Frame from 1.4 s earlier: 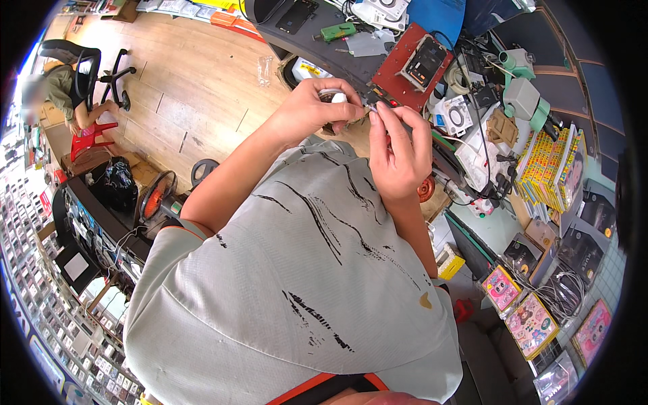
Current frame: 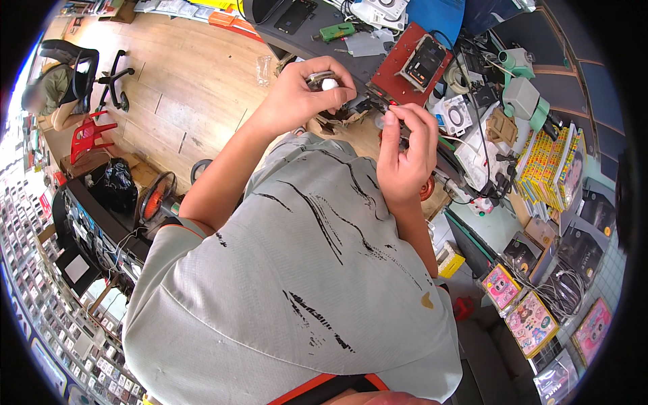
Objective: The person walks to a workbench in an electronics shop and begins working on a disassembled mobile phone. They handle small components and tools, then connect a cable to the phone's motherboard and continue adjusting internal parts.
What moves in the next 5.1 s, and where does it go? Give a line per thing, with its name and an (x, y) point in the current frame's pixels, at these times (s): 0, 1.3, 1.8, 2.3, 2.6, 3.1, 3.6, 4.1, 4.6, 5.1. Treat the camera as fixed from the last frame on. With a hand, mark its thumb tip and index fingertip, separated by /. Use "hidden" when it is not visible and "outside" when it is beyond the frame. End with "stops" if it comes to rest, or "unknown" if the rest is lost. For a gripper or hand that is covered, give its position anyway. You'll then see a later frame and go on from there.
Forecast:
small round wire spool: (322, 81) (328, 88) (316, 73) (321, 93) (316, 96) (318, 101) (300, 79) (311, 91) (294, 79) (231, 108)
small white wad: (329, 85) (336, 90) (325, 73) (330, 100) (332, 113) (338, 114) (313, 87) (318, 97) (303, 77) (237, 102)
small metal blade: (390, 108) (375, 105) (379, 106) (395, 109) (400, 114) (400, 114) (415, 112) (423, 104) (434, 101) (334, 27)
left hand: (347, 96)/(347, 92) (357, 103)/(358, 102) (343, 82)/(349, 85) (356, 112)/(358, 97) (364, 121)/(367, 90) (367, 117)/(372, 99) (353, 100)/(348, 89) (352, 114)/(351, 104) (327, 82)/(328, 78) (253, 97)/(256, 98)
right hand: (390, 115)/(397, 108) (378, 113)/(386, 104) (381, 113)/(389, 104) (397, 115)/(410, 101) (401, 120)/(417, 104) (402, 119)/(417, 103) (414, 122)/(431, 105) (422, 120)/(431, 99) (435, 110)/(438, 99) (337, 21)/(337, 19)

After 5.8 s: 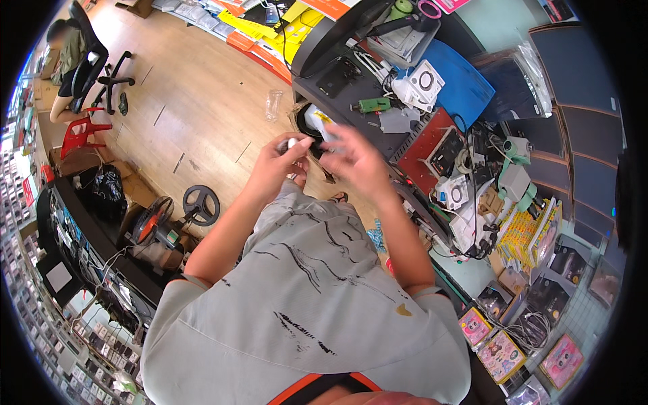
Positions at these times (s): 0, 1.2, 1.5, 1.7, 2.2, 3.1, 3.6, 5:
small round wire spool: (285, 146) (367, 241) (352, 250) (337, 246) (264, 213) (324, 90) hidden (354, 84)
small white wad: (293, 143) (476, 268) (481, 287) (480, 293) (413, 245) hidden hidden hidden
left hand: (307, 142)/(310, 144) (384, 237)/(376, 246) (368, 241)/(362, 253) (351, 234)/(347, 245) (281, 218)/(285, 220) (338, 98)/(325, 93) (361, 91)/(356, 71) (430, 159)/(444, 148)
right hand: (329, 152)/(334, 122) (475, 275)/(477, 269) (480, 291)/(481, 286) (478, 298)/(478, 292) (411, 254)/(419, 242) (366, 191)/(386, 177) (362, 224)/(367, 224) (404, 187)/(404, 179)

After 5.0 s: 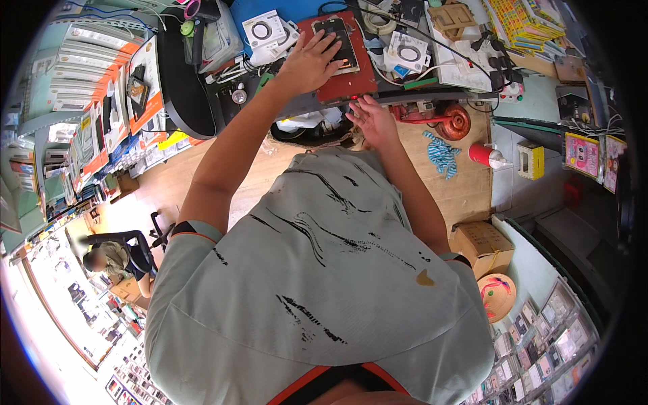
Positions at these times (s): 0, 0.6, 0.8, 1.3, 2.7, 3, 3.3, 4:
left hand: (338, 65)/(338, 42) (340, 67)/(340, 45) (337, 65)/(338, 44) (338, 65)/(339, 43) (307, 177)/(307, 189) (333, 174)/(332, 186) (340, 172)/(339, 183) (305, 126)/(305, 133)
right hand: (362, 104)/(362, 95) (357, 109)/(366, 98) (356, 109)/(365, 96) (372, 117)/(373, 107) (336, 20)/(335, 18) stops

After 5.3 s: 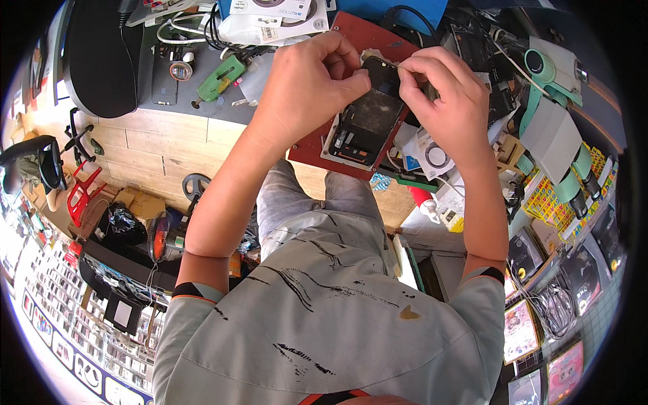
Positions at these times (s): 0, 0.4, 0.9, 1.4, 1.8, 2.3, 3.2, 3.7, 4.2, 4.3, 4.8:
left hand: (360, 75)/(349, 68) (357, 73)/(347, 69) (355, 74)/(345, 69) (354, 74)/(345, 70) (353, 74)/(343, 69) (352, 75)/(342, 68) (345, 75)/(337, 65) (350, 75)/(343, 69) (355, 76)/(347, 72) (355, 77)/(349, 71) (361, 80)/(354, 73)
right hand: (406, 74)/(413, 70) (402, 76)/(410, 70) (400, 74)/(407, 70) (400, 74)/(406, 70) (399, 74)/(405, 70) (397, 74)/(406, 70) (394, 76)/(401, 70) (411, 85)/(421, 79) (410, 90)/(419, 86) (411, 90)/(418, 87) (416, 93)/(420, 90)

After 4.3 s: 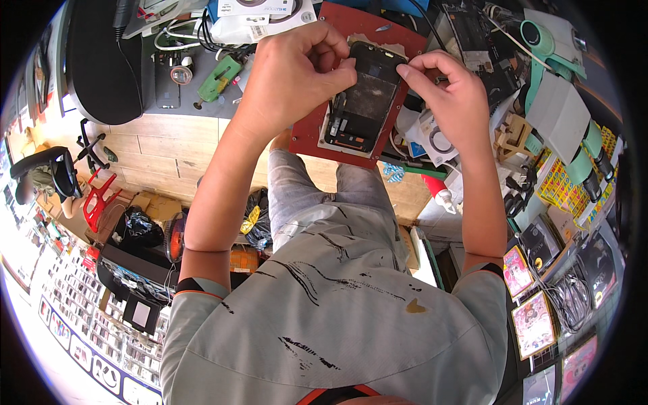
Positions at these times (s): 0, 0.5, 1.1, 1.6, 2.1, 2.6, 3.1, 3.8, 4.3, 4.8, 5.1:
left hand: (345, 64)/(338, 59) (351, 67)/(343, 61) (349, 64)/(341, 59) (350, 66)/(344, 60) (351, 66)/(344, 60) (349, 64)/(342, 58) (356, 72)/(354, 58) (385, 113)/(388, 103) stops
right hand: (404, 73)/(412, 69) (410, 75)/(415, 72) (403, 78)/(405, 78) (405, 81)/(407, 81) (407, 82)/(408, 82) (402, 84)/(403, 83) stops

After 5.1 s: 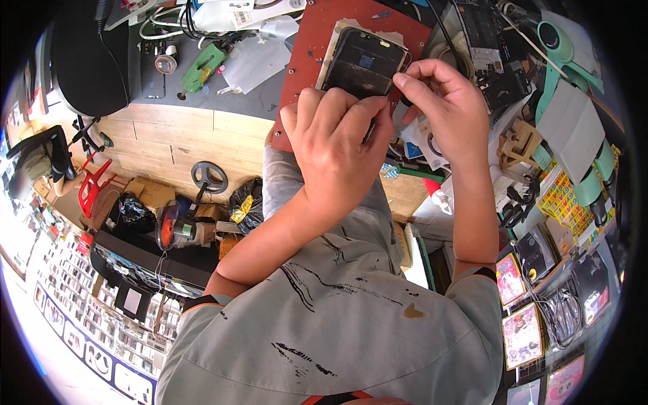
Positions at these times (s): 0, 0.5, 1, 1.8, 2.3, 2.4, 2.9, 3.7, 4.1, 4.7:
left hand: (376, 110)/(382, 102) (377, 109)/(382, 102) (377, 110)/(382, 102) (378, 109)/(384, 103) (378, 109)/(381, 102) (378, 109)/(381, 100) (378, 107)/(383, 103) (378, 110)/(381, 103) (377, 112)/(379, 104) (389, 59)/(404, 31)

